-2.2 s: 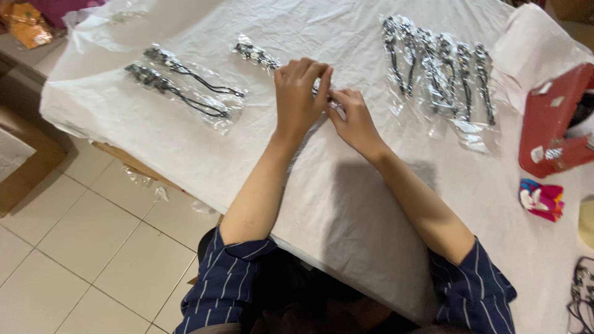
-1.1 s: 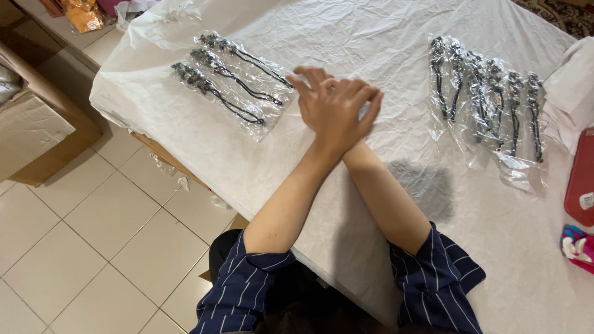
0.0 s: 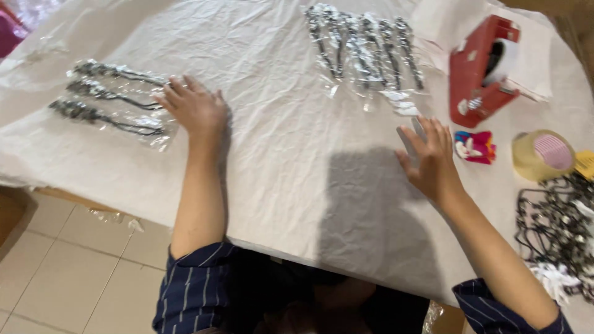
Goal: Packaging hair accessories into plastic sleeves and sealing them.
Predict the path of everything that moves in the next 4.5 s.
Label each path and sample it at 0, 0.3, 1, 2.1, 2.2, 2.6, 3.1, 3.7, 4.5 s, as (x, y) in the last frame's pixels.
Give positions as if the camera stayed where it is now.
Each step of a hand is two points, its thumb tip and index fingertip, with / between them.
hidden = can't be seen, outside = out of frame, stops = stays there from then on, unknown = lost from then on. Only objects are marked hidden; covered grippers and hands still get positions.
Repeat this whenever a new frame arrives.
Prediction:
black beaded hair tie in clear sleeve: (125, 73) (131, 73) (146, 79) stops
black beaded hair tie in clear sleeve: (320, 46) (320, 46) (320, 46) (344, 144) (337, 144) (332, 149) (338, 161) (340, 163) (343, 154)
left hand: (216, 88)/(184, 74) (219, 84)/(181, 73) (307, 101)/(303, 81) (347, 162)/(346, 157) (335, 145)/(338, 126) (343, 142)/(339, 112) (339, 138)/(339, 116) (342, 140)/(340, 116) (378, 213)/(372, 207)
right hand: (400, 153)/(402, 129) (411, 163)/(417, 142) (469, 153)/(476, 140) (398, 192)/(389, 183) (385, 202)/(377, 193) (368, 243)/(359, 212) (372, 269)/(362, 235) (368, 262)/(363, 228) (376, 212)/(373, 212)

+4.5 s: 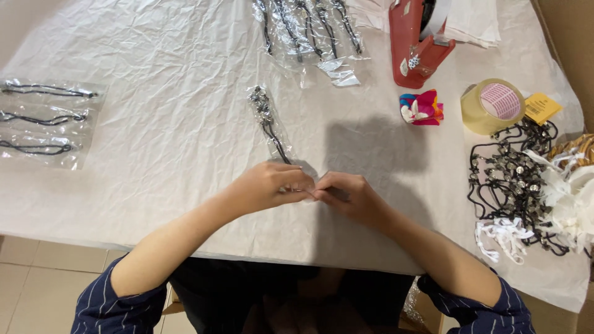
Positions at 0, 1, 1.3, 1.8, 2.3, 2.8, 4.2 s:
left hand: (314, 196)/(307, 189) (289, 199)/(285, 167) (287, 194)/(289, 174) (292, 209)/(291, 188) (287, 201)/(288, 180) (291, 205)/(293, 183) (293, 207)/(297, 200)
right hand: (315, 193)/(314, 194) (307, 194)/(309, 183) (309, 193)/(309, 182) (307, 198)/(296, 184) (311, 196)/(306, 179) (309, 200)/(304, 183) (303, 204)/(299, 201)

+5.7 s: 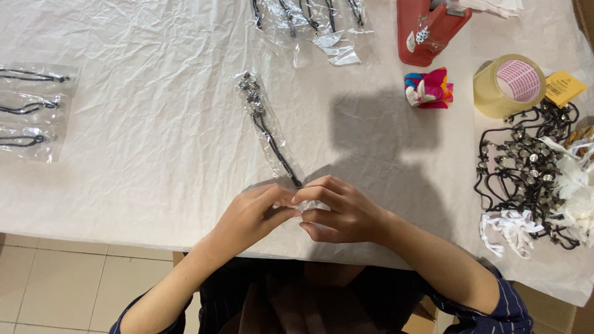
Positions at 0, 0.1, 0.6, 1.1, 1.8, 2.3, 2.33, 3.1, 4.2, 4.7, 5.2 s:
left hand: (296, 212)/(293, 205) (296, 214)/(293, 205) (301, 217)/(301, 199) (281, 196)/(291, 188) (277, 188)/(281, 182) (285, 192)/(286, 187) (285, 191)/(285, 187) (289, 197)/(279, 177) (282, 198)/(280, 187) (283, 209)/(283, 187) (280, 209)/(283, 187)
right hand: (301, 221)/(311, 220) (301, 220)/(312, 220) (301, 203)/(305, 204) (302, 197)/(299, 175) (301, 187)/(296, 174) (304, 192)/(299, 192) (304, 192)/(300, 192) (301, 202)/(295, 195) (300, 196)/(293, 180) (302, 197)/(294, 182) (388, 97)/(368, 93)

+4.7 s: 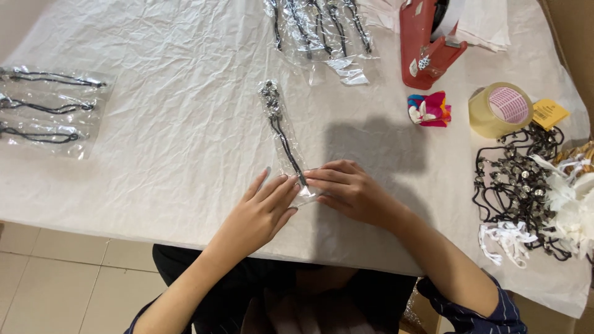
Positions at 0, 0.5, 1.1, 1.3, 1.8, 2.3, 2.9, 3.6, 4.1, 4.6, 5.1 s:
right hand: (316, 198)/(309, 185) (398, 109)/(379, 106) (464, 21)/(457, 36) (452, 28)/(455, 34) (460, 32)/(459, 40) (461, 36)/(459, 46) (458, 44)/(451, 51) (482, 50)/(442, 67) (466, 34)/(441, 54) (460, 43)/(449, 50) (453, 44)/(445, 61)

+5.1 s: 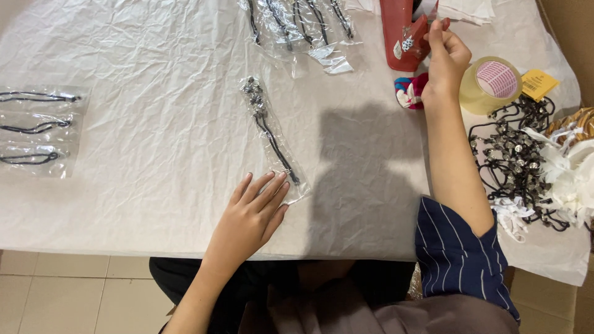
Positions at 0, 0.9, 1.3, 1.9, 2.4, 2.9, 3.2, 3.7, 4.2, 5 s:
small piece of clear tape: hidden hidden hidden (424, 39) (410, 29) (284, 128) (282, 168) (272, 181) (269, 173) (285, 170)
left hand: (287, 207)/(289, 185) (287, 208)/(289, 186) (288, 207)/(289, 185) (287, 208)/(289, 188) (288, 209)/(290, 187) (290, 205)/(292, 186) (284, 199)/(277, 181) (274, 192)/(271, 190) (267, 191)/(267, 188) (285, 201)/(286, 190)
right hand: (436, 22)/(429, 40) (427, 29)/(430, 42) (442, 21)/(428, 35) (434, 31)/(423, 40) (411, 31)/(402, 35) (292, 135)/(284, 127) (296, 167)/(276, 170) (283, 181)/(273, 191) (277, 174)/(272, 167) (290, 169)/(291, 164)

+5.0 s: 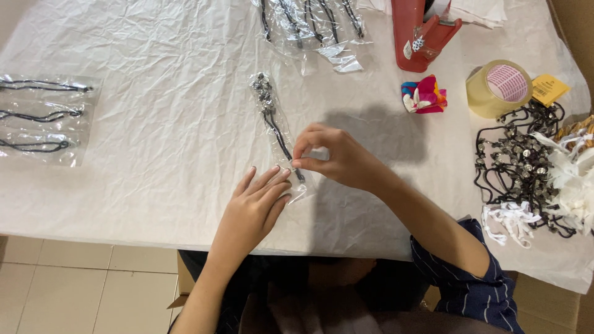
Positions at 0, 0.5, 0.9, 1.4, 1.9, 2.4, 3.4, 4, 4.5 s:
black beaded hair tie in clear sleeve: (277, 132) (276, 131) (275, 131) (275, 130) (275, 130) (273, 129) (273, 129) (268, 124) (244, 107)
left hand: (289, 197)/(290, 186) (290, 196)/(289, 188) (287, 196)/(289, 188) (288, 198)/(289, 188) (291, 197)/(289, 188) (291, 198)/(288, 188) (291, 200)/(291, 179) (244, 179)/(243, 154) (79, 120)/(66, 115)
right hand: (294, 164)/(296, 159) (302, 171)/(303, 153) (301, 172)/(312, 158) (300, 171)/(310, 160) (296, 171)/(308, 162) (292, 173)/(303, 163) (298, 203)/(295, 164) (291, 187)/(283, 162) (286, 182)/(270, 139)

